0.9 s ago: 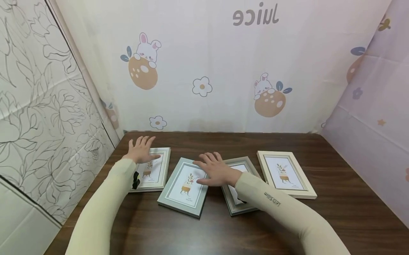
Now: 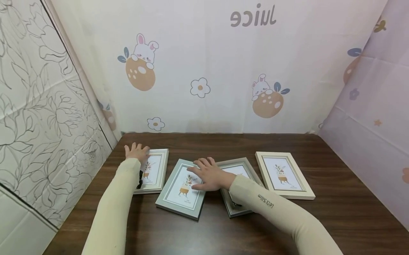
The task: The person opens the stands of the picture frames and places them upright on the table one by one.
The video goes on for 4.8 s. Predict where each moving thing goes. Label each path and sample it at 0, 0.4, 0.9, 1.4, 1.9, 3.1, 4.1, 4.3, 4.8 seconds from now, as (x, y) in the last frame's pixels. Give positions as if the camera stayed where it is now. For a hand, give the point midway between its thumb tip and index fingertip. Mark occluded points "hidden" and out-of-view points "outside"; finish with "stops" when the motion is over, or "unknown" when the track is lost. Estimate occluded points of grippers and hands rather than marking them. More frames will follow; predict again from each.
white picture frame: (148, 170) (146, 169) (144, 167) (141, 166) (143, 163) (162, 146) (188, 135) (190, 135) (204, 139)
left hand: (154, 152) (153, 151) (149, 144) (147, 140) (151, 134) (179, 123) (192, 131) (194, 134) (201, 144)
right hand: (195, 179) (198, 176) (204, 169) (209, 167) (215, 164) (235, 154) (250, 148) (252, 148) (258, 146)

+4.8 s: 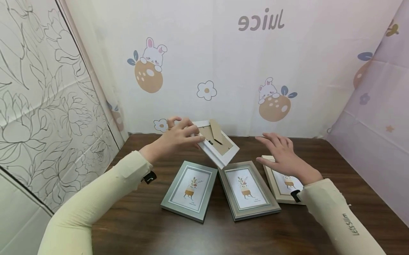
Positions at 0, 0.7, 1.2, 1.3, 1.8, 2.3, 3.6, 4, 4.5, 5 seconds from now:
white picture frame: (211, 141) (217, 148) (222, 151) (222, 151) (223, 153) (223, 153) (222, 154) (220, 152) (215, 143) (210, 137)
left hand: (207, 146) (212, 153) (216, 155) (216, 155) (218, 157) (217, 156) (217, 157) (218, 157) (214, 149) (212, 138)
right hand: (264, 149) (256, 143) (239, 137) (238, 136) (236, 135) (239, 134) (242, 133) (247, 131) (268, 128) (275, 132)

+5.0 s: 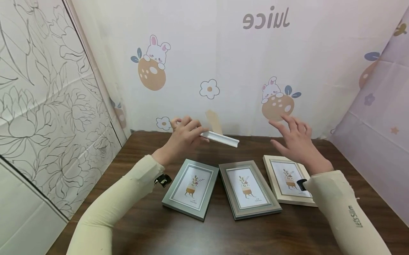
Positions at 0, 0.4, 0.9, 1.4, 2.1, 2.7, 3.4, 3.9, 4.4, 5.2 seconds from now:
white picture frame: (213, 135) (214, 132) (210, 136) (211, 141) (217, 147) (217, 146) (216, 135) stops
left hand: (215, 136) (216, 127) (216, 121) (217, 121) (222, 123) (223, 121) (223, 113) (221, 115) stops
right hand: (278, 132) (273, 140) (264, 148) (253, 157) (245, 160) (245, 158) (242, 146) stops

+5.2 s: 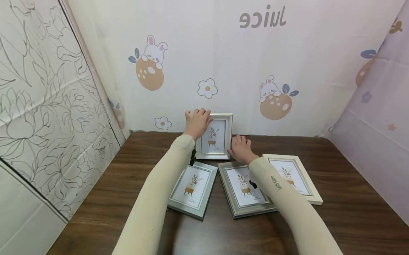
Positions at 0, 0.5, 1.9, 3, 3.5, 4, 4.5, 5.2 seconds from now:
pale blue-green picture frame: (190, 187) (190, 187) (190, 187) (190, 185) (190, 181) (189, 181) (189, 182) (191, 175)
left hand: (218, 114) (218, 115) (216, 163) (215, 166) (214, 159) (213, 158) (210, 158) (214, 152)
right hand: (237, 146) (237, 144) (243, 155) (241, 164) (245, 161) (250, 160) stops

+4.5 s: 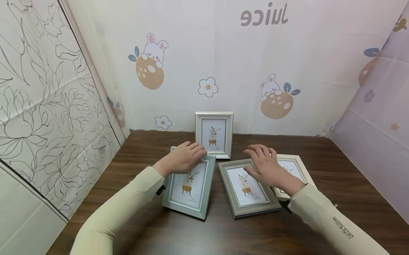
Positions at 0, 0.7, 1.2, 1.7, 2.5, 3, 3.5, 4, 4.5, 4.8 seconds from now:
pale blue-green picture frame: (189, 182) (192, 175) (195, 161) (204, 155) (220, 152) (224, 158) (228, 157) (231, 157) (233, 158) (233, 159)
left hand: (210, 158) (215, 151) (219, 142) (224, 142) (222, 148) (222, 155) (220, 157) (220, 157) (222, 159) (224, 160)
right hand: (251, 160) (253, 159) (259, 155) (266, 153) (267, 153) (269, 151) (272, 150) (273, 150) (260, 152) (253, 150)

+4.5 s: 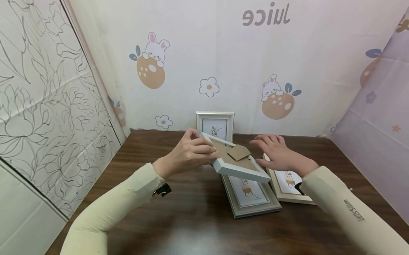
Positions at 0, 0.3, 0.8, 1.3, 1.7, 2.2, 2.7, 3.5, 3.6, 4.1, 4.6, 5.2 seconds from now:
pale blue-green picture frame: (234, 158) (235, 159) (234, 158) (234, 160) (233, 161) (234, 161) (235, 160) (233, 158) (233, 158) (230, 156) (224, 153) (216, 153)
left hand: (224, 159) (225, 160) (225, 160) (226, 160) (227, 161) (228, 161) (228, 161) (226, 160) (225, 160) (224, 156) (223, 148) (224, 144)
right hand: (261, 152) (254, 150) (250, 150) (251, 150) (255, 144) (256, 143) (254, 146) (269, 139) (273, 140) (287, 145) (287, 148) (282, 152)

